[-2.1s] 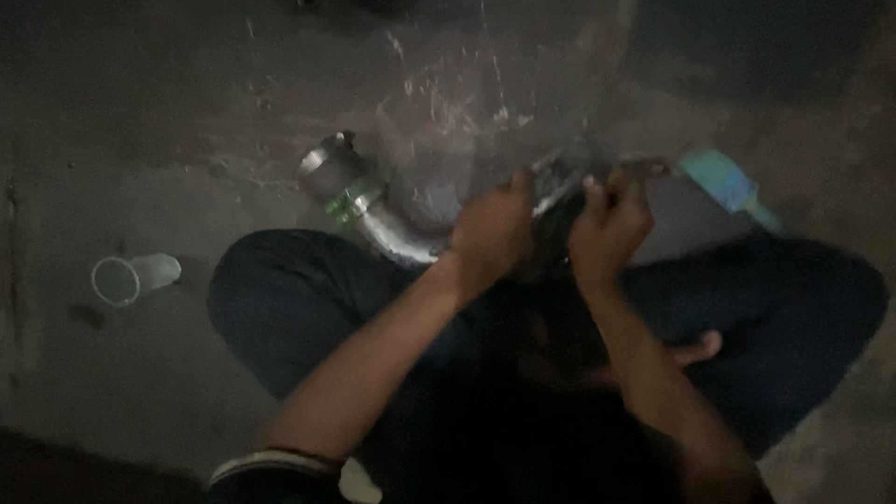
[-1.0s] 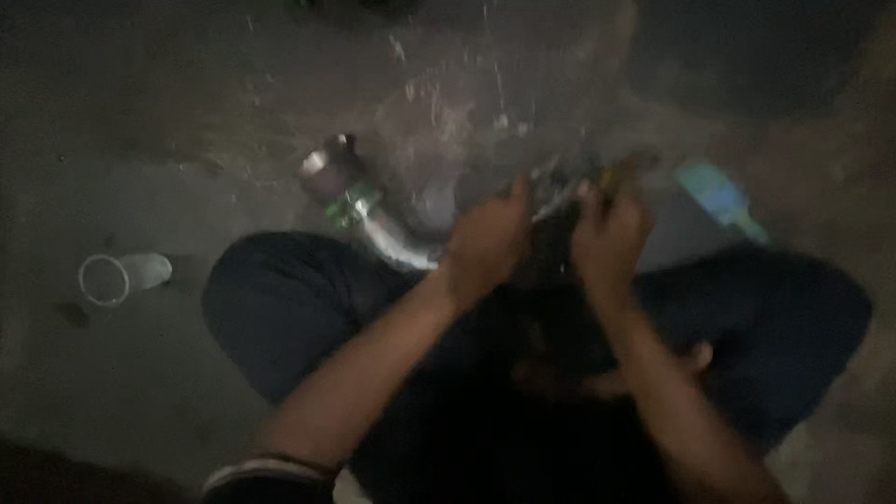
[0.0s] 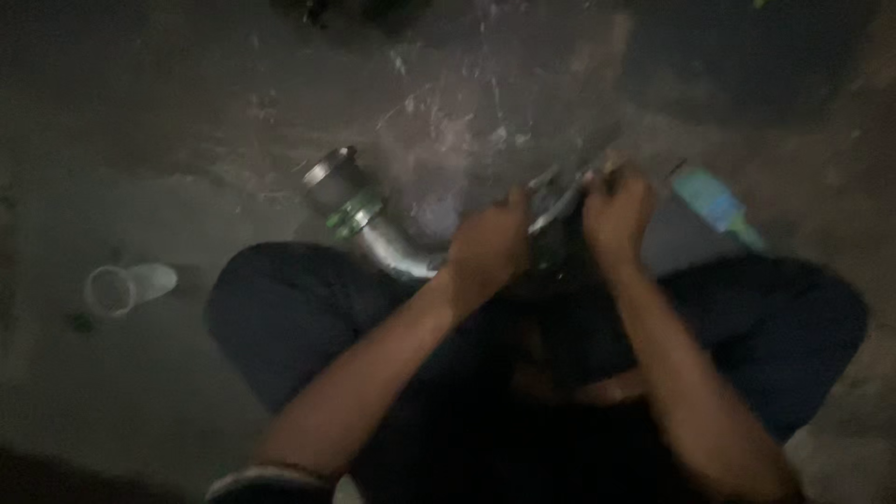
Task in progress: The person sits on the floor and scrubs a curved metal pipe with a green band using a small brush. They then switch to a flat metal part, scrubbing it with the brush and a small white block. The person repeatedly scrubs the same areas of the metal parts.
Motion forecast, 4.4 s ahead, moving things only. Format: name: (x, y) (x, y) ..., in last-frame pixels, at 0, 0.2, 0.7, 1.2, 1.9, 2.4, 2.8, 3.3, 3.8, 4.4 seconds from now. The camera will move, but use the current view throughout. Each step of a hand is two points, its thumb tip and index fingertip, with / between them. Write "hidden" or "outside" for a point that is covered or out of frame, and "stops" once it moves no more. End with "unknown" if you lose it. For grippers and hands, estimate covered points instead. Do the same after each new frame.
flat metal scraper blade: (616, 158) (616, 153) (614, 146) (608, 139) (593, 141) (587, 140) (599, 143) (602, 156) (611, 170) (604, 173)
left hand: (515, 229)/(512, 208) (515, 234)/(516, 204) (516, 242)/(510, 210) (512, 239)/(506, 206) (504, 245)/(505, 202) (516, 245)/(512, 212) (511, 247)/(510, 206) (505, 251)/(513, 205) (511, 248)/(516, 200) (514, 237)/(514, 201)
right hand: (595, 180)/(599, 180) (591, 171)/(601, 173) (590, 170)/(593, 171) (585, 165)/(589, 167) (581, 172)/(586, 171) (566, 164)/(573, 157) (579, 167)/(580, 156) (580, 181)/(588, 176) (582, 191)/(602, 200) (576, 192)/(586, 181)

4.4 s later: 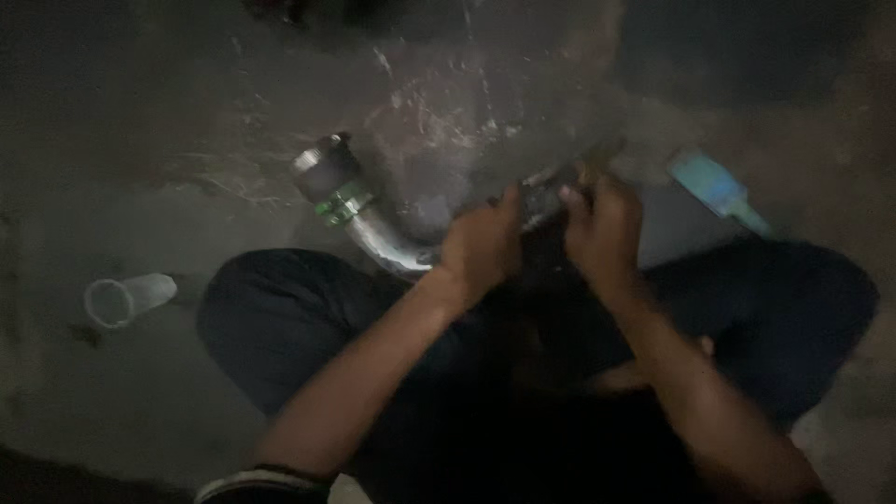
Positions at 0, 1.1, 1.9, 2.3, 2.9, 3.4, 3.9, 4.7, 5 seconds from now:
flat metal scraper blade: (594, 165) (610, 161) (585, 160) (600, 145) (580, 161) (588, 144) (586, 155) stops
left hand: (506, 233)/(505, 197) (522, 222)/(526, 185) (515, 233)/(519, 188) (530, 243)/(519, 205) (531, 235)/(529, 192) (523, 226)/(524, 200) (530, 254)/(521, 219) (527, 235)/(522, 203) (535, 248)/(523, 205)
right hand: (566, 185)/(577, 174) (579, 182)/(585, 189) (557, 187)/(568, 190) (580, 176)/(585, 168) (570, 194)/(572, 181) (573, 177)/(589, 168) (575, 170)/(585, 163) (575, 176)/(584, 155) (576, 178)/(585, 165)

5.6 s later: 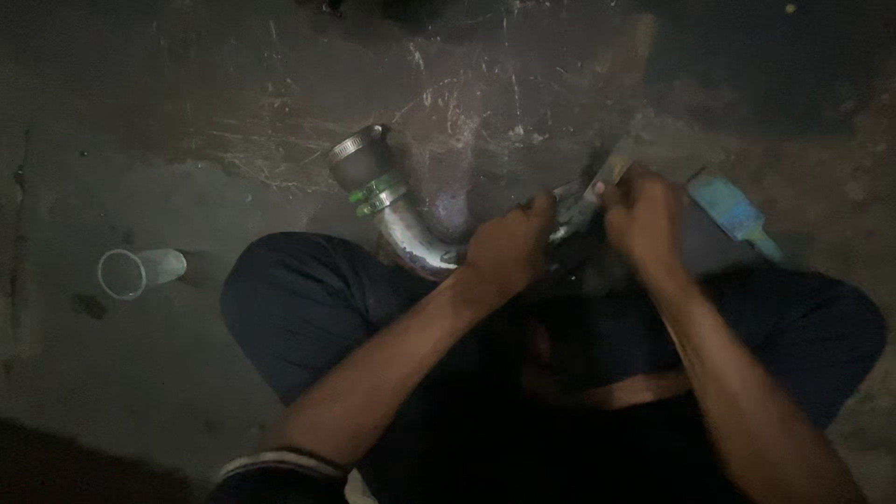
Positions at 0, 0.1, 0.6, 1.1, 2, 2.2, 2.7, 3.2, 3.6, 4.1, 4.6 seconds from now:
curved metal pipe with green band: (435, 256) (435, 261) (432, 258) (428, 260) (419, 256) (419, 256) (415, 251) (389, 218) (386, 212) (389, 245) (386, 251)
flat metal scraper blade: (610, 168) (613, 170) (615, 170) (626, 187) (629, 213) (627, 217) (645, 235) (698, 219) (692, 212) (599, 208) (560, 208)
left hand: (540, 238)/(541, 203) (542, 237)/(545, 213) (540, 243)/(535, 212) (530, 245)/(530, 219) (526, 257)/(523, 213) (518, 252)/(527, 196) (505, 251)/(520, 188) (464, 220)/(497, 179) (466, 203)/(492, 171) (469, 248)/(491, 222) (469, 254)/(490, 224)
right hand: (600, 187)/(612, 183) (605, 187)/(613, 171) (602, 178)/(616, 175) (606, 199)/(626, 214) (605, 210)/(610, 213) (601, 211)/(610, 228) (623, 224)/(619, 246) (670, 211)/(662, 218) (664, 208)/(660, 213) (573, 208)/(570, 219) (540, 208)/(530, 209)

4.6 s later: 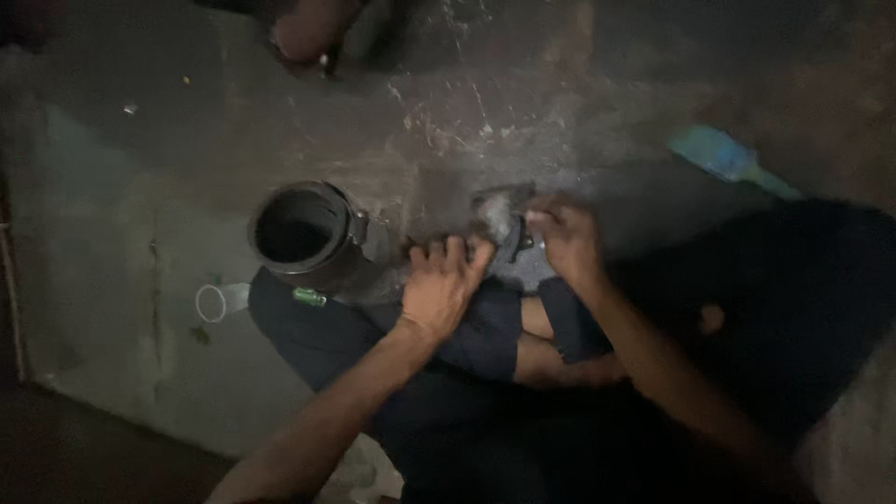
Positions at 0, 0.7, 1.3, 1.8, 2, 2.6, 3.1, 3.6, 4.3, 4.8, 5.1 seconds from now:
flat metal scraper blade: (554, 206) (555, 225) (551, 262) (549, 262) (554, 252) (549, 265) (553, 264) (551, 259) (550, 249) (553, 245) (556, 241)
right hand: (531, 211)/(527, 212) (534, 233)/(533, 232) (529, 250)/(528, 254) (525, 257)/(522, 262) (534, 247)/(529, 271) (527, 261)/(524, 268) (527, 263)/(530, 256) (530, 266)/(528, 259) (535, 254)/(536, 248) (536, 244)/(531, 244) (538, 239)/(531, 235)

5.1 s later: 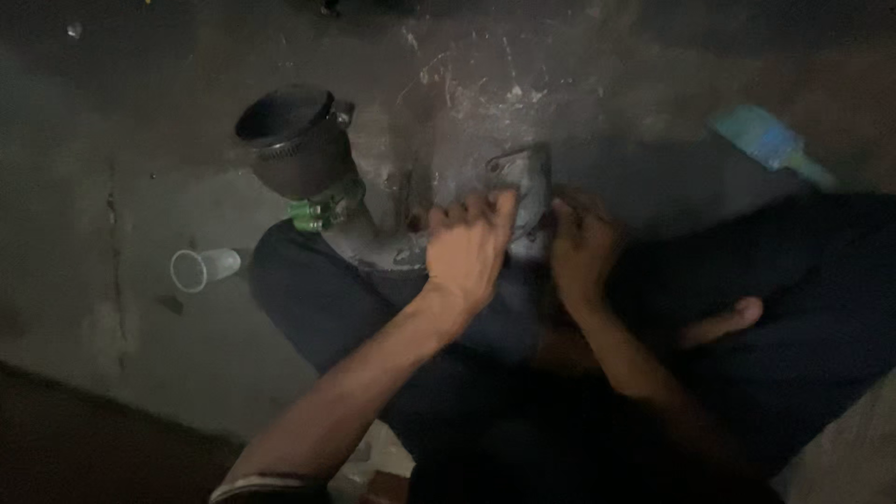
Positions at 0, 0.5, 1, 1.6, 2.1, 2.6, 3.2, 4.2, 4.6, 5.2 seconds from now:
curved metal pipe with green band: (398, 251) (396, 255) (399, 249) (405, 250) (397, 251) (389, 246) (372, 232) (376, 229) stops
flat metal scraper blade: (580, 204) (576, 194) (578, 192) (579, 193) (577, 169) (576, 188) (569, 169) (566, 154) (566, 151) (579, 174)
left hand: (476, 240)/(488, 206) (484, 238)/(490, 204) (482, 234)/(491, 200) (492, 221)/(497, 202) (483, 222)/(489, 201) (475, 252)/(494, 204) (464, 248)/(486, 187) (470, 241)/(483, 182) (467, 245)/(481, 184) (473, 235)/(487, 184)
right hand: (561, 202)/(553, 197) (561, 186)/(557, 189) (565, 189)/(563, 190) (560, 199)/(555, 191) (553, 171)/(555, 182) (561, 178)/(561, 199) (557, 179)/(554, 179) (571, 171)/(572, 160) (576, 165)/(572, 164) (576, 180)/(581, 179)

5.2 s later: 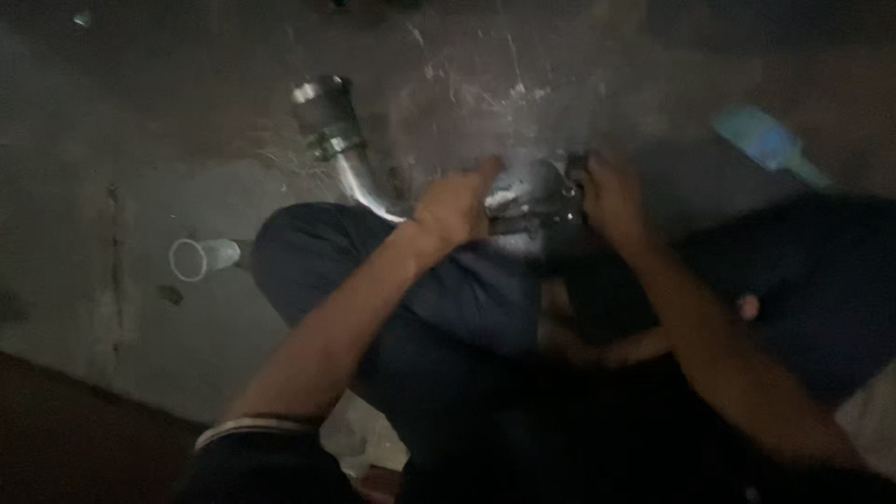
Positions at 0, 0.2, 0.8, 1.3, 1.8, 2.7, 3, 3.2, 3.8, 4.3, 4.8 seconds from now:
curved metal pipe with green band: (386, 209) (384, 207) (385, 206) (388, 210) (392, 203) (395, 206) (392, 206) (391, 208) (392, 206) (398, 212) (401, 220)
flat metal scraper blade: (582, 164) (582, 161) (578, 143) (568, 139) (587, 148) (581, 159) (583, 158) (576, 148) (582, 158) (599, 150) (608, 149)
left hand: (481, 217)/(496, 166) (478, 222)/(495, 163) (477, 212)/(496, 156) (476, 212)/(499, 159) (480, 219)/(499, 166) (480, 212)/(513, 157) (477, 221)/(500, 169) (473, 219)/(500, 165) (477, 217)/(501, 165) (483, 231)/(509, 157) (490, 213)/(500, 156)
right hand: (580, 170)/(585, 170) (584, 173)/(584, 171) (576, 152)/(579, 151) (576, 141)/(574, 139) (585, 156)/(583, 149) (582, 168)/(575, 158) (582, 164)/(578, 159) (582, 159)/(575, 157) (582, 161)/(573, 155) (593, 160)/(606, 161) (593, 164)/(602, 151)

